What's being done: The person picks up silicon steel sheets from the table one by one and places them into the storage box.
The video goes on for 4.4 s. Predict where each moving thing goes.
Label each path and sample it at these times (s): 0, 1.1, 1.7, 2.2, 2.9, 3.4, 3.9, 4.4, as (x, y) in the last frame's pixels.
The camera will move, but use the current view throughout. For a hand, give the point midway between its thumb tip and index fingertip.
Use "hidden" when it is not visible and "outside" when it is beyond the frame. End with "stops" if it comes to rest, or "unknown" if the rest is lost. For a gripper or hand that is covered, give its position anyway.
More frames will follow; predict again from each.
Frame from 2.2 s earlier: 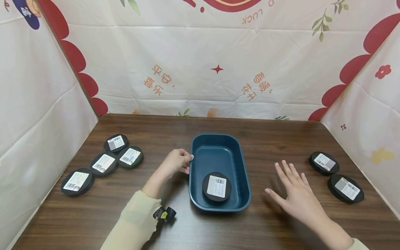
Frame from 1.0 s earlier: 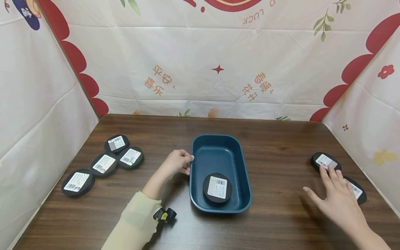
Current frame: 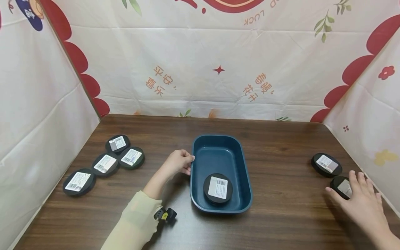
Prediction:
black round disc with white label: (344, 187) (348, 188) (348, 188) (348, 188) (350, 188) (349, 188) (342, 186) (336, 185)
right hand: (347, 179) (357, 188) (356, 191) (358, 191) (358, 189) (357, 188) (349, 186) (342, 183)

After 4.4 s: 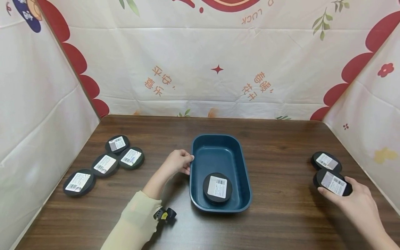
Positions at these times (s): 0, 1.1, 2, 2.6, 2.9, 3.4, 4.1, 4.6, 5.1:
black round disc with white label: (333, 183) (313, 180) (292, 177) (272, 175) (259, 175) (242, 180) (224, 183) (219, 184) (218, 184)
right hand: (342, 182) (320, 179) (298, 176) (277, 174) (263, 175) (247, 179) (228, 182) (224, 184) (223, 185)

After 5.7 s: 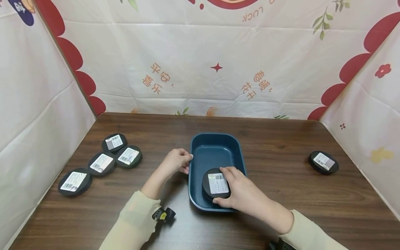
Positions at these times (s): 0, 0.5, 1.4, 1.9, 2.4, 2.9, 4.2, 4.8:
right hand: (223, 184) (223, 184) (229, 178) (243, 174) (255, 172) (267, 169) (295, 168) (308, 168)

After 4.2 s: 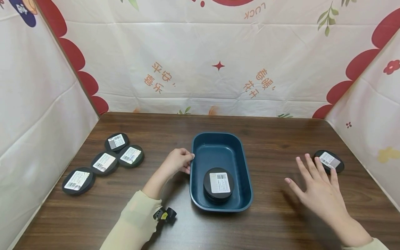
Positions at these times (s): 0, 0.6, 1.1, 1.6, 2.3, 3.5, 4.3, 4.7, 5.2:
right hand: (298, 168) (312, 168) (324, 167) (335, 164) (338, 157) (338, 160) (336, 161) (339, 160) (335, 159)

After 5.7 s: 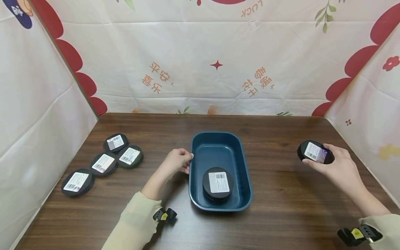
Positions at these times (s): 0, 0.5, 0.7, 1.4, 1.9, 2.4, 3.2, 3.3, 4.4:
black round disc with white label: (316, 153) (306, 153) (300, 154) (280, 159) (266, 159) (246, 164) (225, 175) (223, 176) (219, 179)
right hand: (322, 153) (312, 153) (305, 153) (286, 159) (270, 160) (249, 164) (228, 175) (226, 176) (222, 179)

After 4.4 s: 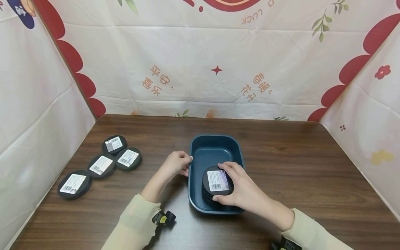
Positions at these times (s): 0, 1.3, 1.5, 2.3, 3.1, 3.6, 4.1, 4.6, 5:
left hand: (198, 161) (198, 161) (199, 161) (199, 161) (199, 161) (198, 161) (197, 159) (197, 152) (197, 157)
right hand: (222, 181) (234, 172) (240, 169) (251, 177) (251, 182) stops

